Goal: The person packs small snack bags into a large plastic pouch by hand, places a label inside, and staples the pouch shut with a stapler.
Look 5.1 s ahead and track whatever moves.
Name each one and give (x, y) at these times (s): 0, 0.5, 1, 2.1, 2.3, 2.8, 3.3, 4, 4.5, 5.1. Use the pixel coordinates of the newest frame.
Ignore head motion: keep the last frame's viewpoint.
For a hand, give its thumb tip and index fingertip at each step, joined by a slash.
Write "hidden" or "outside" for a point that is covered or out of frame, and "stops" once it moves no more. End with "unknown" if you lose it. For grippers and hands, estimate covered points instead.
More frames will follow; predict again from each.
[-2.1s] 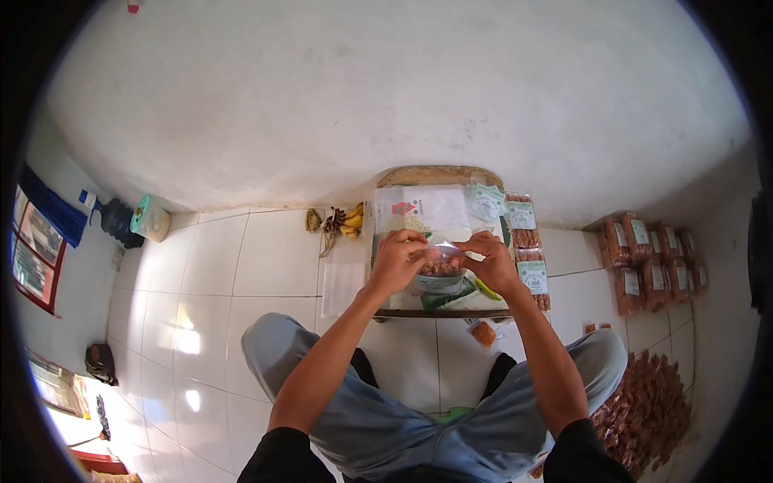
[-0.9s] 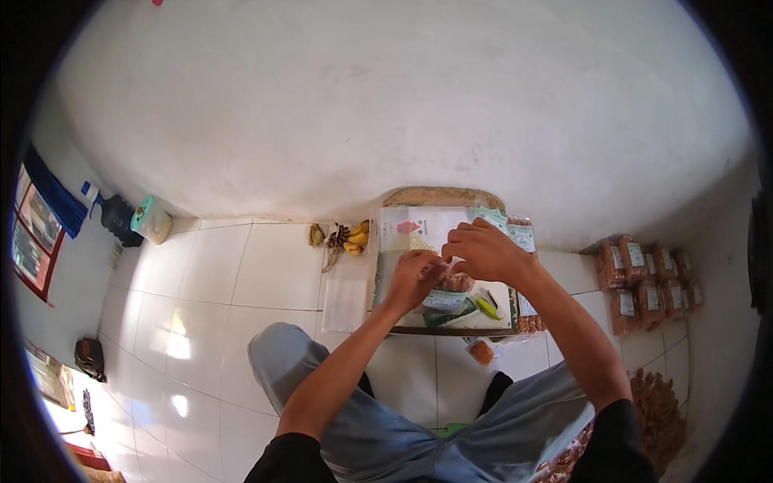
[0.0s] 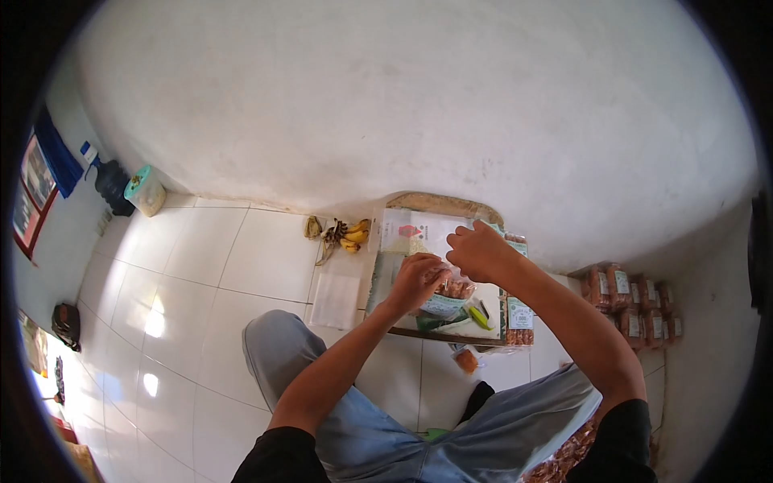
clear plastic pouch of snack bags: (449, 293) (447, 293) (446, 297) (449, 295) (450, 293) (451, 294) (451, 295) (450, 293) (453, 277) (456, 288)
right hand: (464, 269)/(461, 263) (466, 284)/(468, 267) (464, 290)/(468, 283) (459, 280)/(459, 275) (461, 278)/(464, 261) (460, 271)/(462, 263) (460, 267)/(458, 262) (463, 274)/(462, 277) (465, 267)/(463, 267) (471, 286)/(475, 282)

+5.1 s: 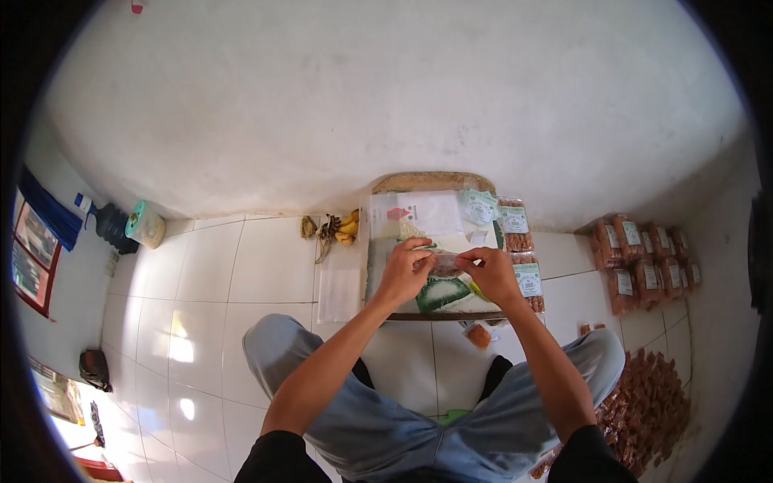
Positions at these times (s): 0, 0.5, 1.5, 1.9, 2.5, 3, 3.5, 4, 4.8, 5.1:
clear plastic pouch of snack bags: (443, 266) (438, 253) (439, 259) (441, 261) (435, 265) (430, 272) (431, 272) (434, 276) stops
left hand: (434, 259)/(434, 256) (428, 242)/(428, 240) (430, 254)/(431, 244) (430, 262)/(432, 257) (427, 263)/(425, 260) (422, 290)/(416, 282) (423, 304)/(416, 303) (428, 313)/(428, 309) (434, 319)/(433, 317) (437, 319)/(436, 317)
right hand: (458, 261)/(462, 256) (447, 237)/(450, 234) (456, 256)/(443, 246) (455, 258)/(449, 252) (449, 274)/(445, 264) (437, 302)/(438, 292) (437, 312)/(438, 307) (441, 319)/(445, 318) (458, 312)/(455, 316) (455, 312)/(455, 320)

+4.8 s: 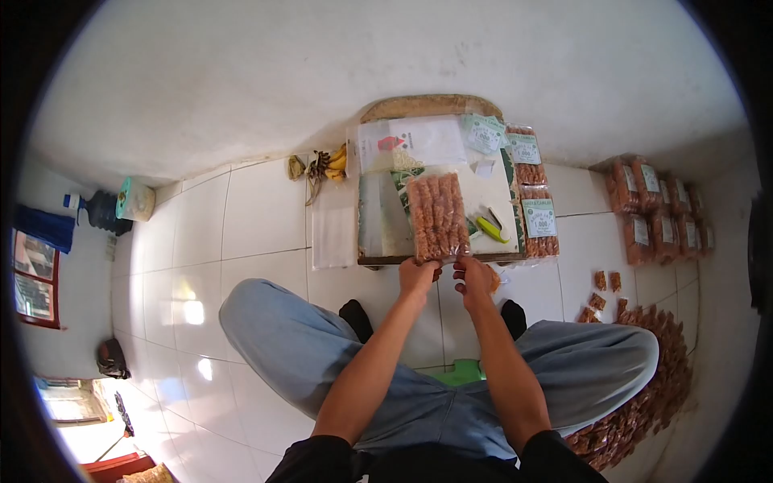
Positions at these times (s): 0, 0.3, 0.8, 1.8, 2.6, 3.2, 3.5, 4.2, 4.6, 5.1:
lime green stapler: (489, 227) (489, 227) (489, 227) (489, 227) (489, 227) (489, 225) (491, 223) (471, 269) (468, 265) (467, 264)
right hand: (463, 254)/(460, 259) (460, 255)/(460, 264) (452, 262)/(452, 268) (456, 260)/(453, 268) (455, 255)/(451, 263) (487, 234)/(499, 216) (487, 235)/(496, 213) (477, 255)/(464, 265) (471, 250)/(459, 256) (467, 249)/(459, 255)

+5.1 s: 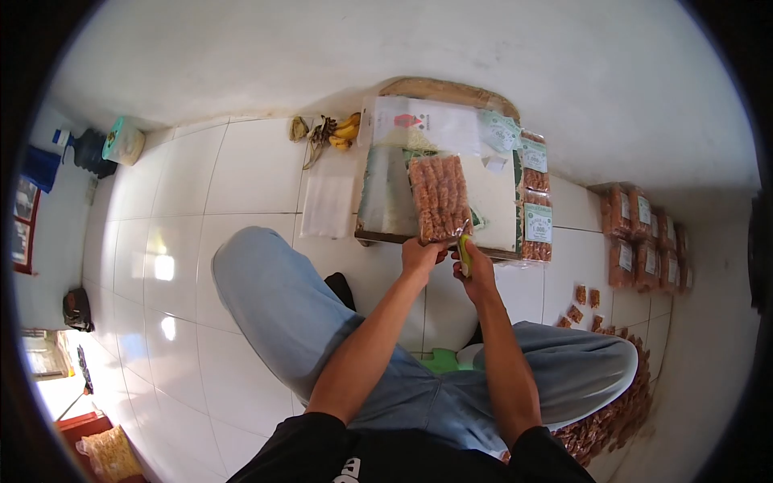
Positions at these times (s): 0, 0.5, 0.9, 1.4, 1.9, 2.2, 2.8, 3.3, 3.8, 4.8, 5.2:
clear plastic pouch of snack bags: (440, 198) (440, 197) (442, 197) (444, 197) (443, 198) (443, 198) (442, 198) (437, 197) (435, 198) (415, 198) (441, 217)
lime green stapler: (465, 254) (476, 251) (477, 246) (480, 245) (459, 266) (455, 264) (450, 259) (448, 257) (489, 225) (527, 231) (527, 231)
left hand: (446, 241)/(443, 238) (447, 239)/(445, 237) (444, 242)/(443, 238) (442, 244)/(434, 240) (439, 243)/(437, 243) (441, 241)/(440, 243) (437, 245)/(438, 247) (434, 244)/(436, 247) (433, 246)/(432, 247) (371, 139)/(340, 164) (446, 138)/(430, 153)
right hand: (468, 240)/(458, 244) (455, 241)/(457, 252) (454, 240)/(457, 248) (458, 238)/(459, 249) (463, 248)/(452, 267) (462, 247)/(448, 260) (452, 242)/(441, 253) (450, 241)/(440, 253) (486, 222)/(500, 219) (435, 219)/(436, 201) (471, 225)/(463, 208)

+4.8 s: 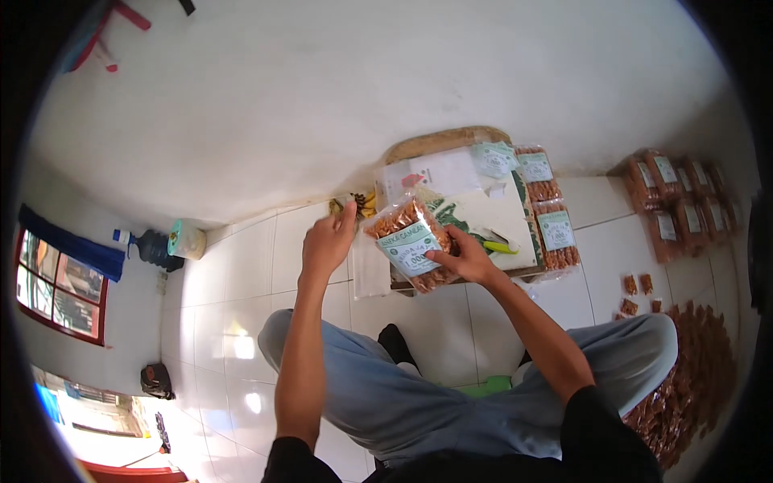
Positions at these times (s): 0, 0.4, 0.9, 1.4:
clear plastic pouch of snack bags: (412, 245) (429, 254) (450, 233) (554, 196)
left hand: (359, 211)/(349, 234) (412, 191)/(410, 206) (408, 179)/(418, 197) (434, 190)/(424, 193)
right hand: (429, 257)/(434, 242) (448, 254)/(451, 241) (484, 256)/(479, 240) (565, 215)/(572, 216)

